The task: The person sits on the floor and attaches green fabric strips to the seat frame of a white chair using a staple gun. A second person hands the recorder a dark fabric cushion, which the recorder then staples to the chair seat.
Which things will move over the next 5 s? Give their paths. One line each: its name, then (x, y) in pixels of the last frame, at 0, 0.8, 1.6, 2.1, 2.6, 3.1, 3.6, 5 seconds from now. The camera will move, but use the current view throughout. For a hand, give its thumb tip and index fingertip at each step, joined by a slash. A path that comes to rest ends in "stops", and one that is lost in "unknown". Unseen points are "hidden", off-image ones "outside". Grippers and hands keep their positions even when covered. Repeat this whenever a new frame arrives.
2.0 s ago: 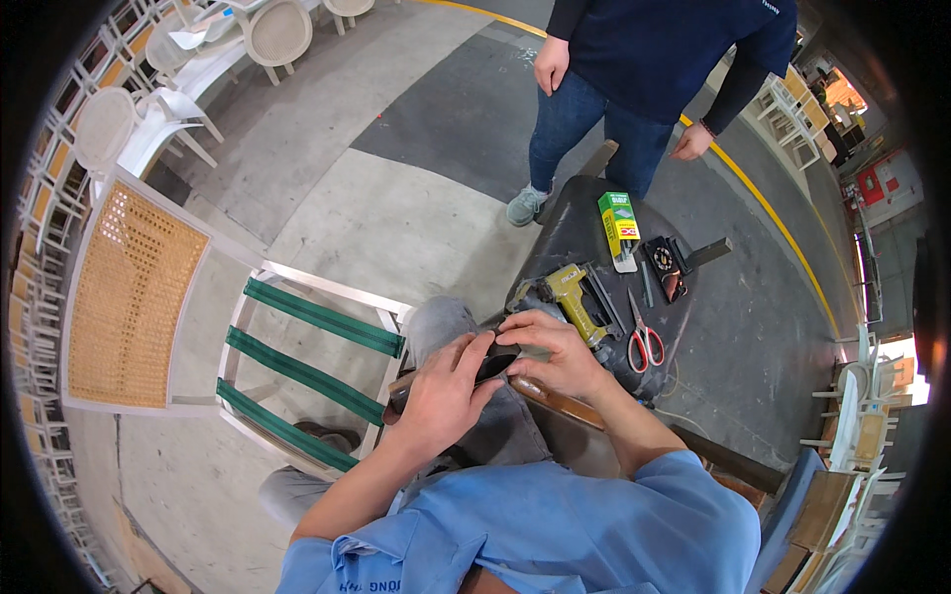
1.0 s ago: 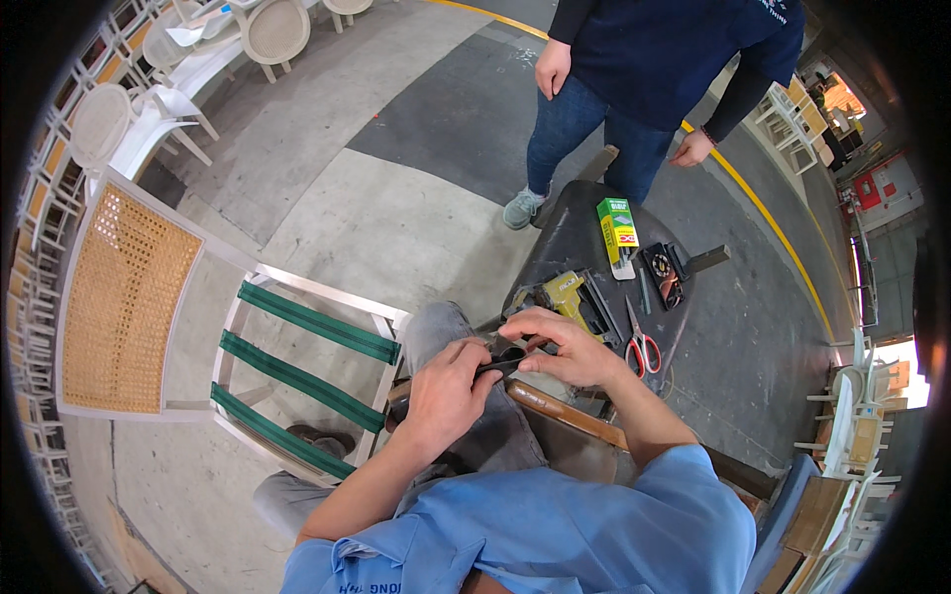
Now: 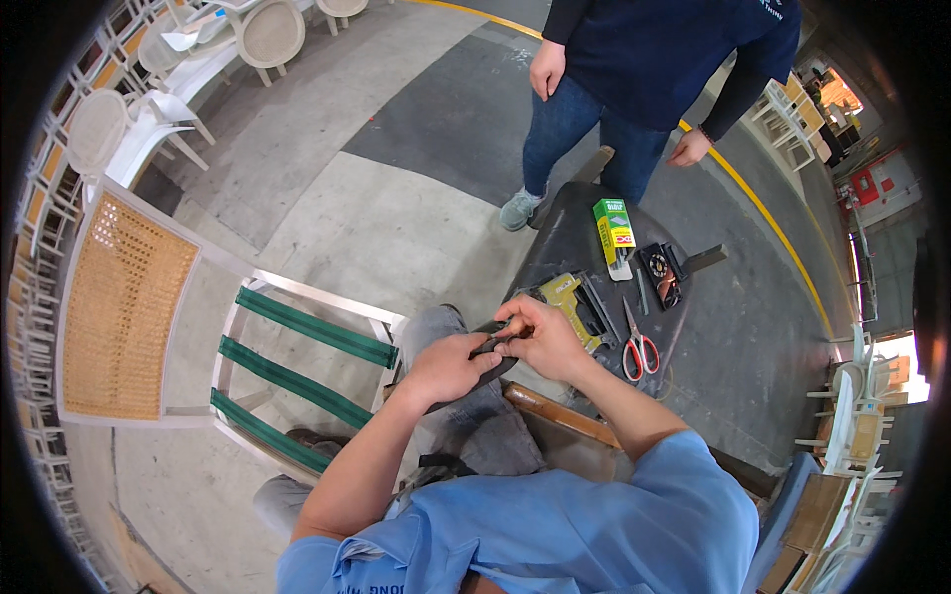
dark fabric-covered pad: (473, 368) (468, 363) (457, 378) (449, 386) (471, 385) (485, 379) (493, 373) (457, 377)
yellow pneumatic staple gun: (575, 307) (575, 307) (575, 307) (575, 307) (578, 306) (575, 366) (561, 384) (565, 303)
left hand: (495, 358)/(486, 344) (490, 345)/(476, 334) (477, 347)/(488, 337) (481, 355)/(485, 354) (495, 358)/(495, 346) (501, 358)/(500, 341) (505, 359)/(495, 338) (484, 346)/(483, 343)
right hand: (501, 349)/(498, 319) (504, 343)/(502, 330) (494, 365)/(492, 337) (506, 356)/(499, 341) (559, 317)/(580, 292) (561, 396)/(556, 357) (546, 412)/(546, 358) (542, 308)/(558, 266)

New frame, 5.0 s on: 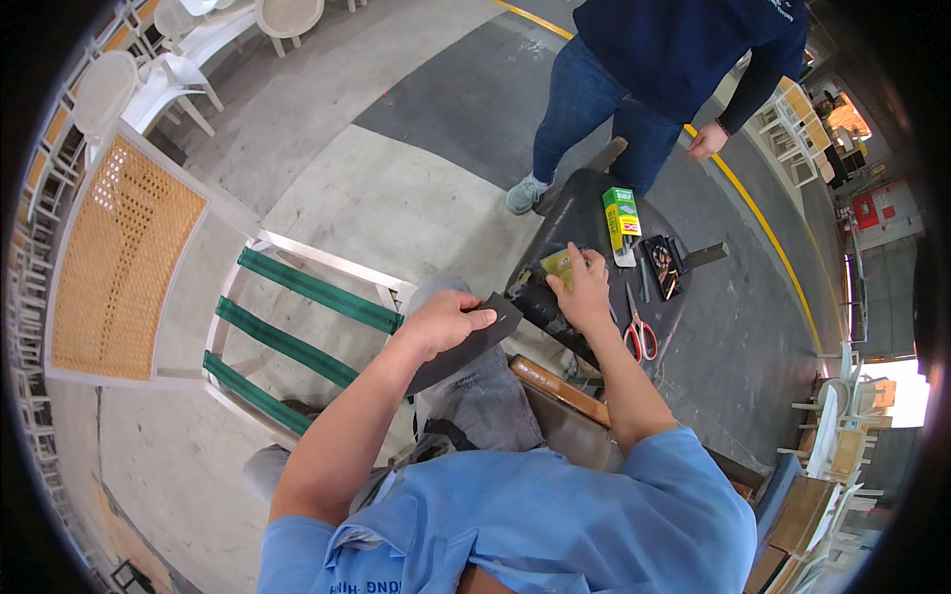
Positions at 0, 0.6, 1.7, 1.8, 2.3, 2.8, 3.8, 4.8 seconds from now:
dark fabric-covered pad: (464, 346) (464, 339) (457, 339) (448, 338) (436, 340) (446, 340) (435, 343) (437, 321)
left hand: (494, 316)/(491, 314) (472, 364)/(458, 336) (460, 341)/(454, 339) (452, 338)/(452, 337) (443, 340)/(440, 338) (446, 340)/(444, 341) (448, 343)/(434, 322) (438, 324)/(423, 331)
right hand: (549, 286)/(568, 247) (495, 304)/(487, 293) (464, 294)/(490, 258) (461, 288)/(493, 254) (461, 315)/(480, 285) (480, 290)/(499, 263) (456, 327)/(448, 310) (446, 319)/(448, 301)

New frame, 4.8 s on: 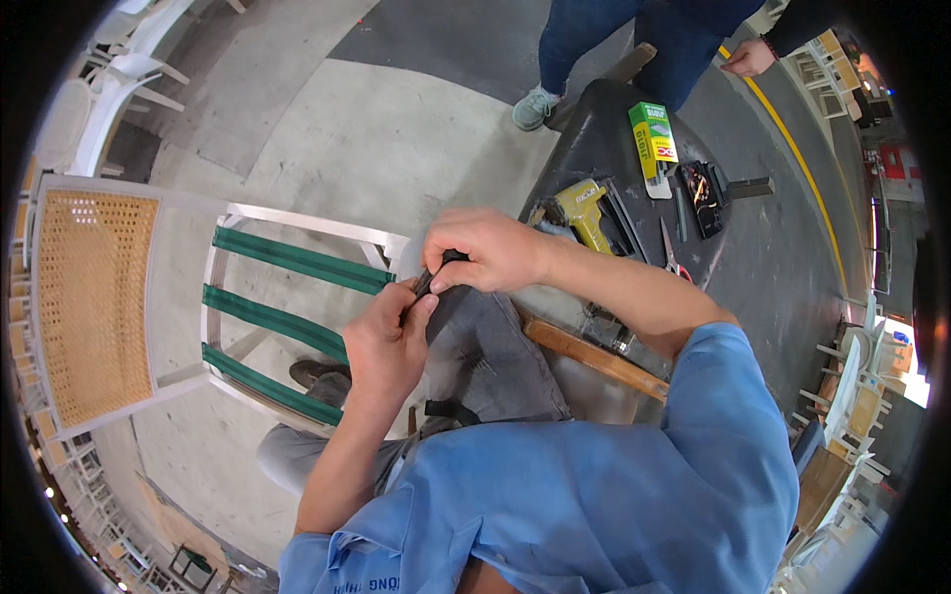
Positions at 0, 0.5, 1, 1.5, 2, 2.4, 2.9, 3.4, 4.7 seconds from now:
dark fabric-covered pad: (428, 294) (432, 306) (426, 313) (395, 294) (415, 300) (426, 294) (436, 293) (444, 292) (474, 293)
yellow pneumatic staple gun: (597, 220) (597, 220) (597, 220) (597, 220) (597, 220) (597, 220) (593, 221) (612, 227) (512, 261)
left hand: (430, 298)/(414, 307) (413, 290)/(398, 311) (441, 287)/(434, 276) (363, 263)/(389, 266) (404, 273)/(410, 274) (417, 264)/(417, 252) (420, 259)/(422, 246) (435, 256)/(435, 250) (454, 257)/(450, 246)
right hand: (439, 291)/(440, 268) (426, 278)/(404, 244) (427, 277)/(415, 243) (427, 289)/(434, 232) (401, 360)/(435, 281) (433, 327)/(452, 263) (571, 237)/(595, 211) (591, 229)/(593, 212) (508, 310)/(501, 267)

